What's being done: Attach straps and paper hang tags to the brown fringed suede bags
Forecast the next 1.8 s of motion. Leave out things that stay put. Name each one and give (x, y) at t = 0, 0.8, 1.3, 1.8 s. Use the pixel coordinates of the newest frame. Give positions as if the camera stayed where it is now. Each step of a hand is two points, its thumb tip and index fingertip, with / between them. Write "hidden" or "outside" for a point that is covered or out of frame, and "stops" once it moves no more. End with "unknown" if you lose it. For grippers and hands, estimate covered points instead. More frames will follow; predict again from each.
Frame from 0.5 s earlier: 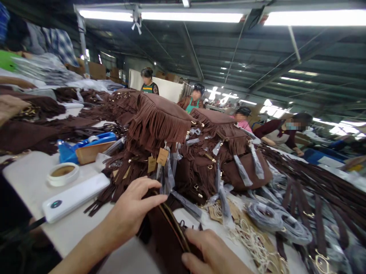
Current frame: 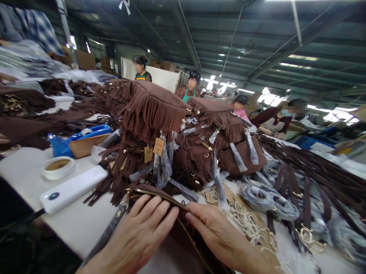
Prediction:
brown fringed suede bag: (172, 232) (151, 194) (166, 199) (166, 199)
right hand: (185, 214)/(184, 226) (173, 211)/(174, 206) outside outside

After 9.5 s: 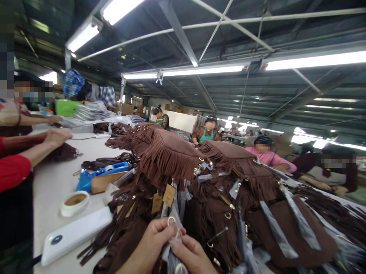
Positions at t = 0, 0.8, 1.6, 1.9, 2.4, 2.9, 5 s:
coiled plastic-wrapped strap with gold clasps: (176, 257) (177, 252) (180, 254) (173, 257) (177, 266) (174, 264) outside
left hand: (179, 223)/(182, 231) (175, 232)/(176, 245) (181, 228)/(186, 228) (178, 222)/(181, 227) (177, 231)/(176, 234) (174, 220)/(172, 230) outside
right hand: (173, 241)/(162, 247) (182, 228)/(169, 237) (180, 231)/(167, 231) (173, 238)/(164, 241) (173, 237)/(167, 246) (174, 240)/(173, 245) unknown

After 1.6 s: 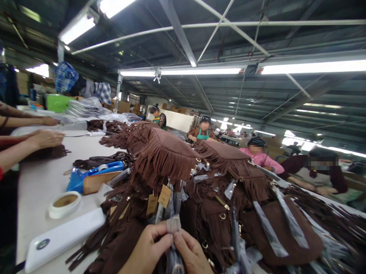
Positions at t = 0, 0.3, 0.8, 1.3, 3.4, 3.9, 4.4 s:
coiled plastic-wrapped strap with gold clasps: (175, 257) (169, 260) (172, 270) (169, 268) outside outside outside
left hand: (177, 230)/(182, 230) (174, 225)/(177, 229) (173, 234)/(171, 236) (170, 222)/(167, 232) outside outside outside
right hand: (175, 234)/(162, 233) (169, 241)/(159, 244) (168, 240)/(162, 249) (170, 243)/(169, 248) unknown

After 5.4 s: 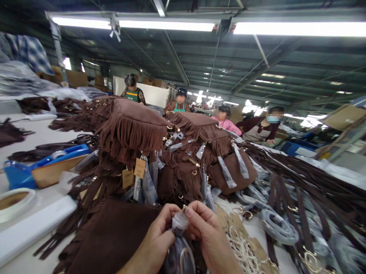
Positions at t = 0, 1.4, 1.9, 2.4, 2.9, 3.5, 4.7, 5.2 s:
coiled plastic-wrapped strap with gold clasps: (179, 254) (171, 258) (175, 257) (178, 255) (179, 259) (177, 253) (182, 254) (179, 258)
left hand: (176, 237)/(183, 224) (184, 236)/(182, 248) (171, 229)/(171, 245) (179, 224)/(174, 235) (187, 230)/(186, 227) (179, 223)/(175, 225) (177, 224)/(179, 234) (190, 219)/(188, 231)
right hand: (188, 207)/(188, 220) (191, 207)/(193, 220) (193, 207)/(195, 219) (193, 206)/(195, 220) (190, 210)/(193, 222) (193, 204)/(194, 216) (197, 202)/(199, 213) (195, 206)/(198, 218)

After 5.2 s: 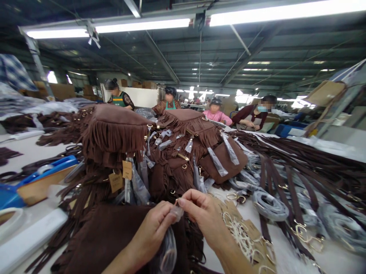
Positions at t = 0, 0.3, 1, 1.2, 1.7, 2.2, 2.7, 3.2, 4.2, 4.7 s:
brown fringed suede bag: (120, 236) (120, 236) (120, 236) (120, 236) (120, 236) (120, 236) (120, 236) (120, 236) (120, 236) (145, 266)
coiled plastic-wrapped strap with gold clasps: (166, 250) (163, 249) (164, 249) (162, 252) (158, 239) (159, 240) (160, 242) (157, 241) (170, 262) (167, 272)
left hand: (177, 211)/(177, 224) (174, 217)/(174, 229) (175, 216)/(172, 229) (173, 217)/(171, 232) (162, 204)/(163, 213) (160, 206)/(162, 217) (162, 211)/(165, 219) (161, 203)/(165, 210) (168, 268)/(174, 236) (132, 257)/(129, 269)
right hand: (178, 198)/(183, 210) (177, 198)/(181, 209) (176, 197)/(179, 209) (177, 196)/(179, 207) (184, 193)/(182, 196) (169, 206)/(164, 214) (167, 206)/(163, 213) (165, 207)/(162, 214) (192, 213)/(191, 229) unknown

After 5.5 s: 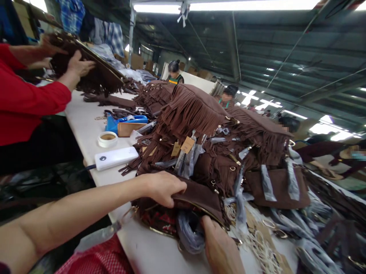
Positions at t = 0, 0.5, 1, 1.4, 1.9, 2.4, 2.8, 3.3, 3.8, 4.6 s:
brown fringed suede bag: (180, 209) (186, 207) (183, 200) (179, 200) (178, 201) (178, 203) (178, 204) (178, 203) (175, 200) (181, 200)
coiled plastic-wrapped strap with gold clasps: (190, 232) (179, 220) (176, 216) (174, 216) (171, 217) (171, 218) (171, 220) (171, 219) (168, 219) (169, 222)
left hand: (172, 205)/(179, 200) (164, 183)/(168, 185) (160, 183)/(167, 175) (155, 183)/(159, 186) (154, 189)/(157, 191) (156, 191)/(158, 192) (156, 192)/(160, 195) (154, 187)/(160, 194) (155, 190)/(159, 194) (159, 190)/(161, 194)
right hand: (213, 231)/(200, 230) (192, 205)/(183, 208) (177, 190)/(172, 194) (178, 192)/(173, 197) (176, 193)/(170, 198) (174, 192)/(169, 197) (171, 192)/(167, 195) (175, 192)/(170, 197) (171, 194)/(166, 197) (170, 193)/(164, 198)

